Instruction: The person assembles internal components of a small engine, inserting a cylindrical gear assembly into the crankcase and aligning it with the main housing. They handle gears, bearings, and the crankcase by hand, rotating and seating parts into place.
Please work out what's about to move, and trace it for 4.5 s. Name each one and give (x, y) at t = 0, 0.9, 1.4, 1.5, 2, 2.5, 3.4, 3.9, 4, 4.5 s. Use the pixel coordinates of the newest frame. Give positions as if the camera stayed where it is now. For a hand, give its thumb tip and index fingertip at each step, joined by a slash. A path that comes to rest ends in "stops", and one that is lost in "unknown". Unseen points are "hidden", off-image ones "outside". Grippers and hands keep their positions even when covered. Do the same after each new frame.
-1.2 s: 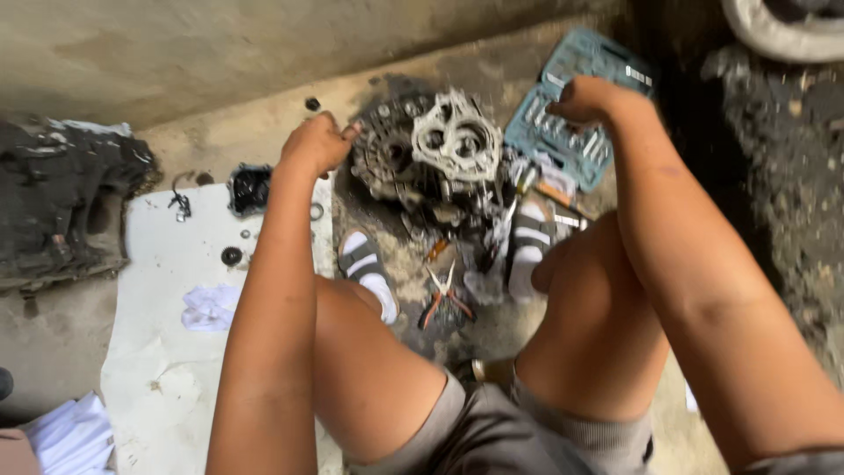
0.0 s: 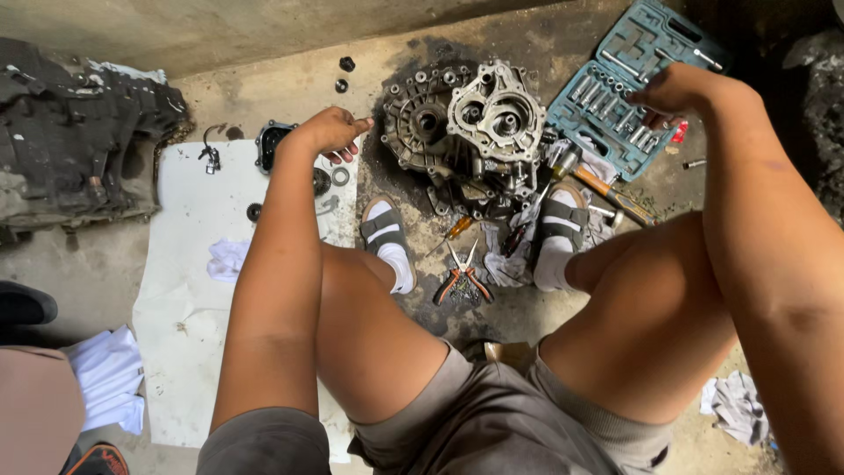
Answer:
left hand: (378, 119)/(362, 144) (372, 118)/(357, 136) (379, 116)/(363, 137) (380, 115)/(363, 136) (379, 116)/(360, 138) (377, 117)/(360, 139) (512, 93)/(497, 103) (518, 87)/(509, 107) (516, 91)/(507, 109) (512, 102)/(504, 117)
right hand: (613, 100)/(634, 119) (590, 91)/(603, 110) (580, 90)/(590, 106) (580, 91)/(593, 111) (579, 90)/(588, 103) (583, 89)/(593, 100) (498, 110)/(512, 103) (511, 121)/(516, 111) (510, 121)/(516, 113) (519, 128)/(532, 121)

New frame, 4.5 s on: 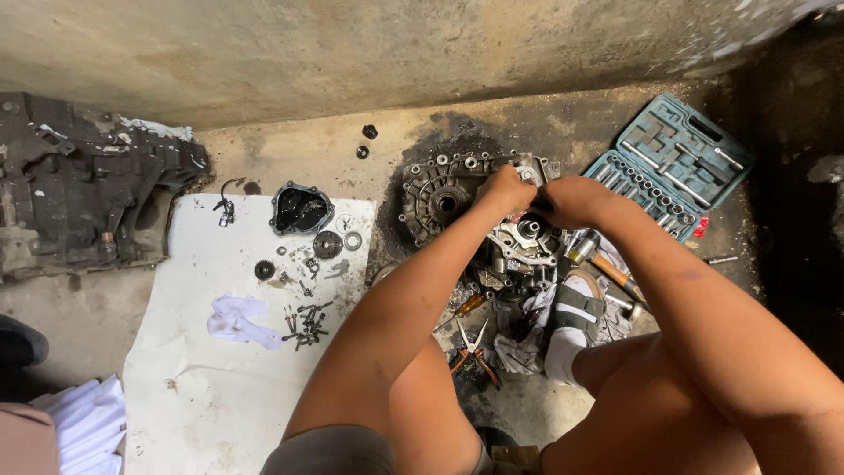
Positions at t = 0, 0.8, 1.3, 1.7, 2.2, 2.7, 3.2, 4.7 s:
left hand: (533, 191)/(524, 206) (538, 189)/(519, 205) (550, 187)/(527, 198) (523, 150)/(521, 195) (482, 174)/(466, 178) (492, 225)/(467, 215) (489, 221)/(480, 224) (493, 225)/(476, 228)
right hand: (539, 220)/(552, 213) (541, 219)/(556, 215) (547, 219)/(558, 214) (530, 182)/(537, 188) (510, 194)/(534, 186) (510, 202)/(535, 199) stops

